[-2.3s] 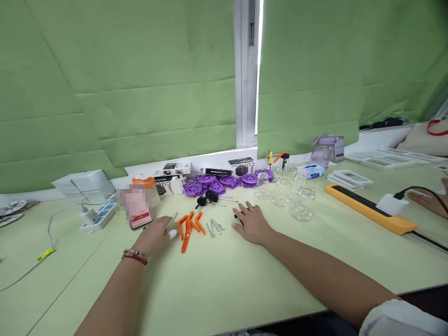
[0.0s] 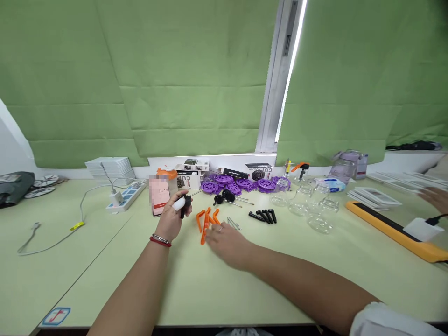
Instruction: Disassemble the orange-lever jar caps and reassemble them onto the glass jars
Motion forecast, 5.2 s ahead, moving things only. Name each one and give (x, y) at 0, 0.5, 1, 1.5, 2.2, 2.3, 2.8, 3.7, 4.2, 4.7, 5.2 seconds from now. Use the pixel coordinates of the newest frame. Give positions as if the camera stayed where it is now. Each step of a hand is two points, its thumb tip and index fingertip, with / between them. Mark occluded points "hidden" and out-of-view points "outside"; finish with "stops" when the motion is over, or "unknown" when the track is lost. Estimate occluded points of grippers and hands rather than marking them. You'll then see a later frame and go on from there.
black cap with metal tube: (186, 203) (182, 208) (183, 209) (187, 214) (215, 215) (216, 215) (222, 217) (223, 219) (211, 213) stops
orange lever: (204, 231) (207, 227) (207, 230) (235, 199) (246, 200) (246, 200) (236, 209) (228, 212) (217, 205) stops
left hand: (186, 199)/(188, 192) (188, 202)/(187, 198) (189, 202)/(187, 200) (193, 205)/(191, 204) (219, 202)/(219, 206) (219, 203)/(219, 208) (234, 216)/(230, 212) (222, 205)/(228, 210) (208, 200)/(213, 205) (210, 201)/(216, 206) (211, 201)/(217, 207)
right hand: (215, 245)/(208, 237) (205, 254)/(205, 254) (208, 259)/(209, 257) (250, 215)/(249, 219) (255, 213)/(261, 218) (254, 213)/(261, 218) (249, 223)/(251, 221) (243, 227)/(240, 221) (236, 234)/(234, 237) (231, 241)/(232, 241) (228, 241)/(230, 242)

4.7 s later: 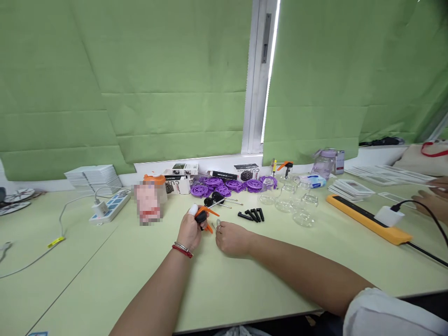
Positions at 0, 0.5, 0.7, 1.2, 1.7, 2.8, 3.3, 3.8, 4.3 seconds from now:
black cap with metal tube: (201, 217) (202, 218) (202, 218) (202, 218) (200, 217) (220, 229) (220, 229) (219, 226) (221, 224)
orange lever: (207, 210) (209, 210) (208, 211) (208, 210) (206, 210) (227, 222) (220, 223) (217, 221) hidden
silver metal pin: hidden hidden hidden hidden (213, 232) (223, 210) (219, 218) hidden hidden
left hand: (198, 205)/(204, 209) (198, 205)/(205, 209) (199, 205)/(205, 210) (197, 205)/(205, 210) (195, 203)/(202, 209) (218, 212)/(227, 221) (219, 212)/(226, 222) (214, 211)/(220, 216) (223, 220)/(224, 222)
right hand: (221, 243)/(222, 243) (218, 243)/(220, 244) (218, 243)/(220, 244) (217, 245)/(218, 245) (216, 244)/(217, 244) (226, 206)/(225, 206) (220, 216)/(218, 217) (219, 234)/(213, 224) (225, 225)/(215, 223)

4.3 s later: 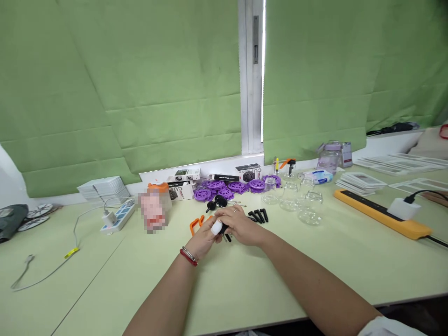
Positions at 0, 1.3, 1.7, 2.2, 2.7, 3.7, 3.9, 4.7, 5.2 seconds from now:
black cap with metal tube: (223, 228) (211, 225) (211, 225) (211, 224) (210, 224) (206, 221) stops
black angled spout: (248, 218) (248, 218) (248, 218) (247, 214) (244, 216) (229, 223) (229, 225) (224, 227) (223, 226)
left hand: (224, 224)/(225, 225) (216, 219)/(214, 217) (215, 219)/(215, 217) (215, 219)/(214, 217) (214, 219)/(214, 217) (210, 215)/(211, 211) (213, 217)/(213, 213) (218, 221)/(214, 214) (218, 221)/(214, 214)
right hand: (227, 228)/(217, 227) (236, 234)/(233, 233) (252, 214)/(252, 214) (251, 219)/(251, 216) (249, 220)/(249, 218) (233, 225)/(233, 228) (232, 225)/(232, 229) (225, 226)/(227, 232) (224, 227)/(225, 230)

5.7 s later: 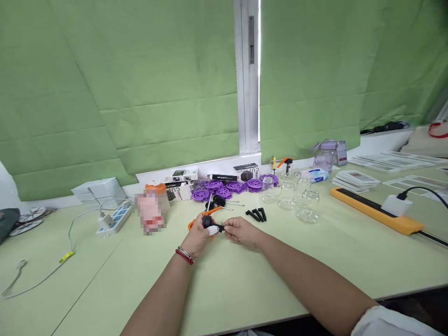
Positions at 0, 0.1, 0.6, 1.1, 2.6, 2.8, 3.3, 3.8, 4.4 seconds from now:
black cap with metal tube: (207, 221) (207, 221) (206, 218) (210, 213) (216, 216) (214, 216) (217, 216) (218, 221) (210, 222)
orange lever: (212, 211) (212, 211) (212, 210) (209, 218) hidden hidden hidden hidden (202, 236)
black angled spout: (221, 228) (221, 227) (219, 228) (223, 230) (225, 234) (224, 234) (226, 235) (225, 234) hidden
right hand: (221, 228)/(225, 232) (221, 229)/(220, 230) (218, 228)/(213, 226) (221, 224)/(214, 222) (220, 223)/(215, 226) (220, 221)/(218, 229) (218, 221)/(219, 232) (220, 216)/(220, 233) (234, 235)/(229, 234)

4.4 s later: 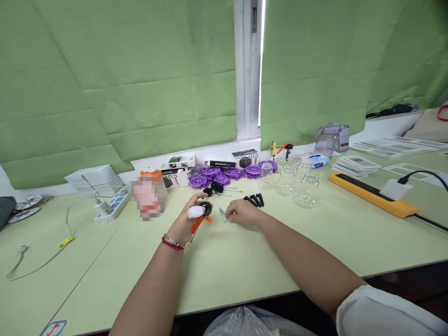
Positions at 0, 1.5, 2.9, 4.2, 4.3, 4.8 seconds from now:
black cap with metal tube: (206, 208) (214, 227) stops
orange lever: (198, 222) (204, 237) stops
silver metal pin: (227, 218) (217, 215) stops
left hand: (205, 209)/(208, 196) (214, 210)/(220, 218) stops
right hand: (230, 220)/(226, 220) (218, 213)/(218, 213) (214, 222)/(215, 218) (215, 226)/(218, 216) stops

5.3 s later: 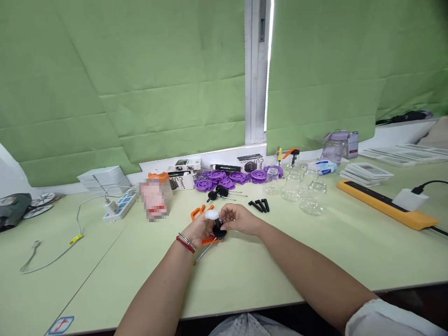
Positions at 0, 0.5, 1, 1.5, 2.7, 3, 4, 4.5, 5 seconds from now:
black cap with metal tube: (219, 231) (219, 231) (219, 230) (219, 231) (219, 231) (207, 204) (199, 203) (185, 202) hidden
orange lever: (208, 241) (208, 240) (208, 240) (209, 240) (208, 241) (209, 217) (204, 192) (188, 197) hidden
black angled spout: (217, 222) (217, 222) (217, 222) (216, 222) (215, 219) (197, 203) (217, 207) (197, 205) hidden
left hand: (219, 214)/(225, 221) (219, 213)/(224, 222) (219, 214)/(225, 222) (218, 213)/(225, 222) (215, 206)/(225, 223) (195, 198)/(211, 200) (202, 205)/(201, 192) (190, 201)/(187, 197) unknown
right hand: (221, 231)/(222, 220) (221, 231)/(224, 221) (220, 231)/(223, 221) (220, 231)/(222, 220) (219, 230)/(221, 219) (225, 205)/(223, 216) (223, 213)/(225, 216) (230, 207)/(237, 214) (234, 207)/(236, 211)

